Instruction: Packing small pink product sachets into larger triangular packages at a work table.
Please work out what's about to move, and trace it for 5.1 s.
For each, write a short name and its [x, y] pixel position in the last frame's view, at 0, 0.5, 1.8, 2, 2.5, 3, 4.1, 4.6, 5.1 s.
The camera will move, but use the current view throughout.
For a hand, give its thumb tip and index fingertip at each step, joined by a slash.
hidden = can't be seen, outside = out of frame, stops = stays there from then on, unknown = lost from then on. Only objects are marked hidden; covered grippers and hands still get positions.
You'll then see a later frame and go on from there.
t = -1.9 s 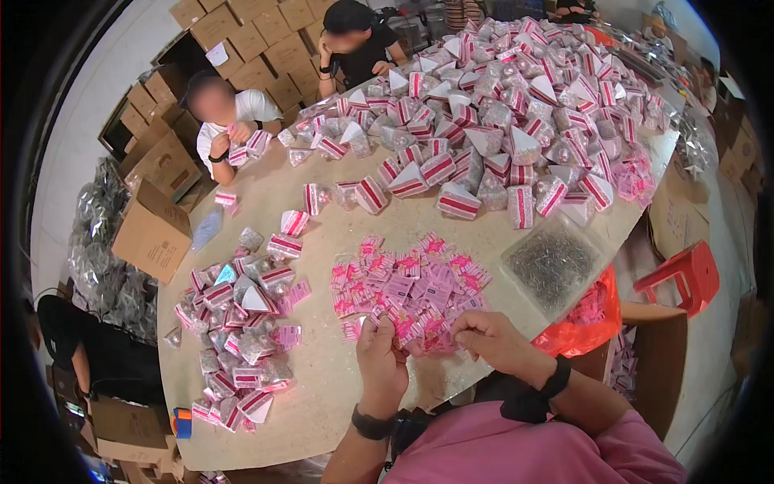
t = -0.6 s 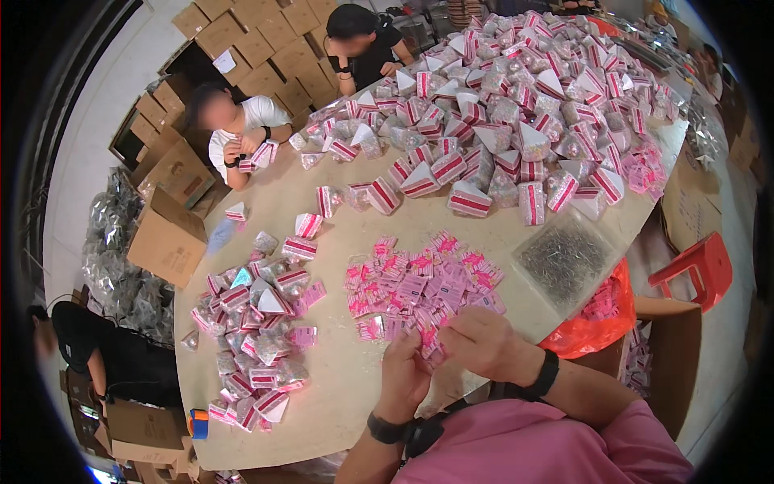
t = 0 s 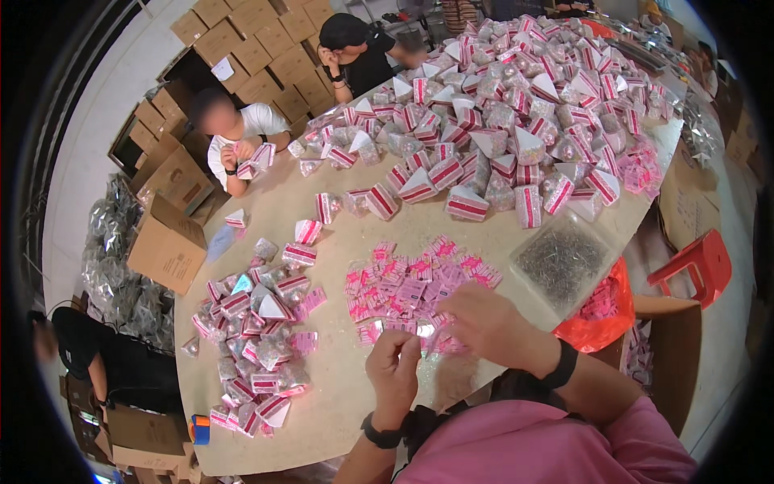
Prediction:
triangular cake-slice package with pink stripes: [466, 204] [466, 204] [466, 204] [466, 204] [472, 210] [419, 268] [395, 326] stops
small pink tag: [449, 342] [466, 371] [457, 341] [455, 337] hidden hidden hidden hidden hidden
left hand: [415, 339]/[416, 343] [422, 349]/[417, 343] [423, 331]/[426, 342] [436, 291]/[434, 296] [459, 218]/[459, 190] [408, 271]/[427, 262] [417, 349]/[392, 317] [424, 351]/[384, 315] [426, 350]/[384, 318]
right hand: [453, 336]/[445, 321] [431, 335]/[429, 342] [444, 350]/[446, 347] [463, 333]/[459, 325] [501, 336]/[496, 342] [490, 301]/[482, 299] [433, 343]/[431, 339] stops

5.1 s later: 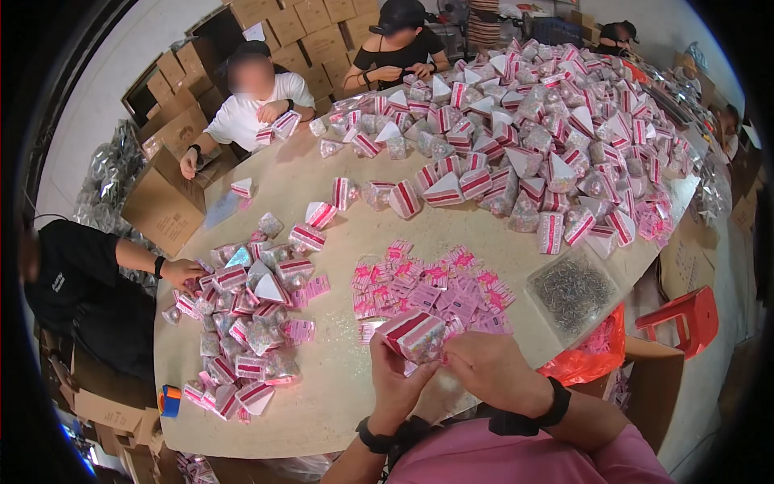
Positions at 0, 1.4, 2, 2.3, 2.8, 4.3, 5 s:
small pink tag: hidden hidden hidden [450, 309] [429, 305] [453, 343] [451, 331]
left hand: [440, 362]/[401, 323] [424, 368]/[418, 349] [468, 323]/[454, 304] [460, 317]/[446, 296] [447, 313]/[432, 290] [429, 336]/[443, 317] [443, 330]/[439, 330]
right hand: [453, 358]/[452, 353] [565, 307]/[566, 303] [563, 299]/[566, 297] [561, 296]/[562, 292] [574, 282]/[572, 280] [471, 313]/[473, 310] [460, 324]/[459, 324]

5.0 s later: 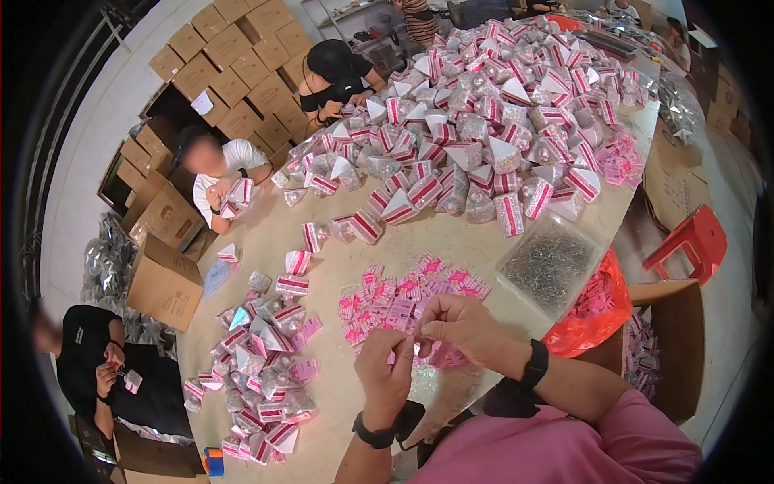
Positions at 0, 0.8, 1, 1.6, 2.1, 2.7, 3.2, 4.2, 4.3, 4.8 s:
triangular cake-slice package with pink stripes: [509, 214] [509, 214] [509, 214] [509, 214] [509, 214] [509, 207] [440, 264] [379, 334] stops
small pink tag: [417, 338] [451, 370] [450, 372] hidden hidden hidden hidden hidden hidden hidden
left hand: [411, 338]/[407, 339] [424, 374]/[419, 348] [417, 374]/[413, 365] [417, 353]/[417, 364] [475, 259]/[467, 267] [526, 220]/[494, 213] [452, 286]/[433, 264] [411, 355]/[374, 325] [411, 355]/[374, 325] [417, 354]/[368, 332]
right hand: [424, 329]/[424, 329] [426, 362]/[432, 365] [427, 367]/[432, 368] [427, 363]/[429, 353] [482, 350]/[478, 348] [508, 351]/[505, 351] [496, 337]/[488, 332] [427, 349]/[424, 348] stops

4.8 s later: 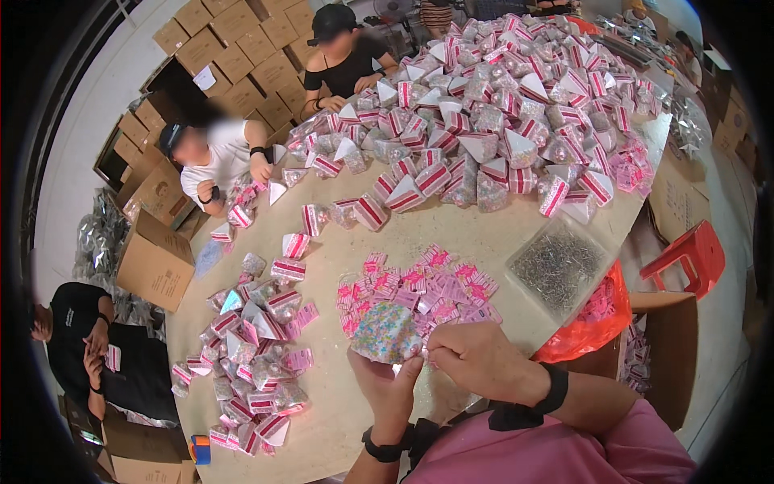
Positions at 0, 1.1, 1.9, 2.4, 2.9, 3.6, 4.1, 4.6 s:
triangular cake-slice package with pink stripes: [386, 335] [388, 337] [387, 342] [380, 346] [374, 347] [379, 347] [392, 352] [388, 360]
left hand: [424, 355]/[371, 328] [423, 357]/[372, 333] [412, 358]/[381, 335] [398, 359]/[381, 336] [406, 360]/[374, 346] [411, 359]/[374, 349] [406, 368]/[400, 347] [406, 367]/[390, 347]
right hand: [436, 350]/[436, 348] [439, 351]/[441, 352] [427, 356]/[424, 347] [418, 357]/[414, 353] [417, 359]/[420, 356] [425, 358]/[429, 354] [418, 365]/[416, 364] [419, 363]/[420, 363]

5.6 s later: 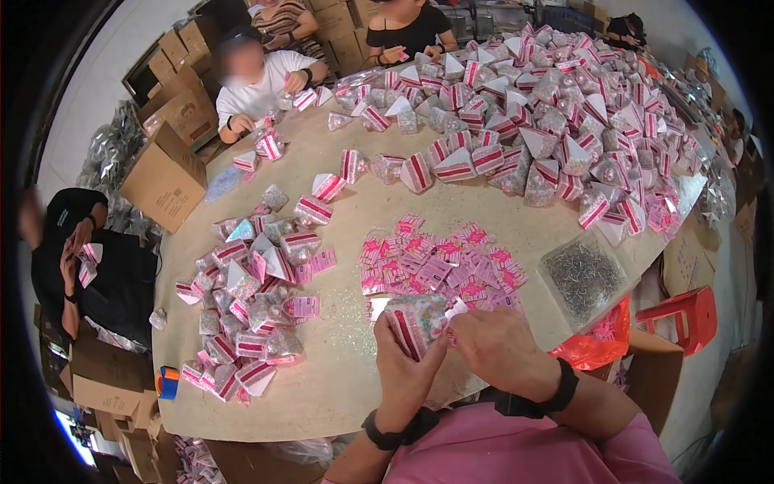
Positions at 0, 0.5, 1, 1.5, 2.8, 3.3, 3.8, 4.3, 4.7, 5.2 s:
left hand: [444, 337]/[396, 310] [445, 335]/[395, 308] [444, 330]/[399, 308] [445, 332]/[398, 305] [412, 347]/[409, 333] [412, 355]/[400, 338] [407, 349]/[394, 353] [411, 350]/[402, 350] [415, 351]/[406, 351] [420, 353]/[410, 354]
right hand: [457, 340]/[465, 336] [457, 337]/[462, 328] [452, 325]/[457, 317] [452, 322]/[457, 321] [572, 289]/[575, 281] [580, 291]/[580, 279] [589, 274]/[586, 270] [593, 274]/[594, 250] [592, 277]/[593, 256] [589, 269]/[589, 270]

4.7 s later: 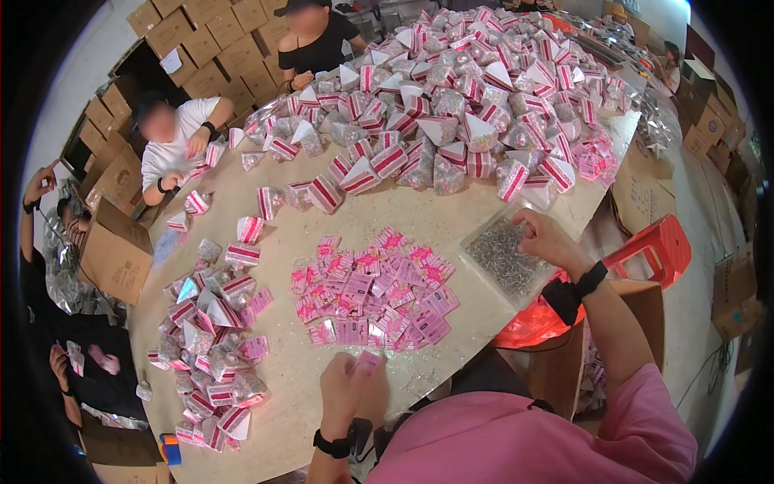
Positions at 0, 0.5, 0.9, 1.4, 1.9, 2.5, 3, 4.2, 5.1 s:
small pink tag: [366, 364] [373, 366] [376, 367] [379, 368] [383, 367] [384, 366] [387, 367] [388, 373] [432, 379]
left hand: [362, 365]/[354, 367] [367, 366]/[360, 368] [369, 367]/[363, 370] [370, 366]/[365, 371] [371, 363]/[371, 366] [373, 363]/[372, 367] [374, 364]/[375, 367] [374, 368]/[374, 360] [378, 369]/[372, 326]
right hand: [522, 248]/[518, 228] [518, 241]/[518, 242] [518, 244]/[516, 244] [520, 241]/[522, 238] [516, 238]/[521, 237] [515, 237]/[516, 238] [517, 229]/[514, 231] [389, 335]/[382, 332] [377, 362]/[380, 364]

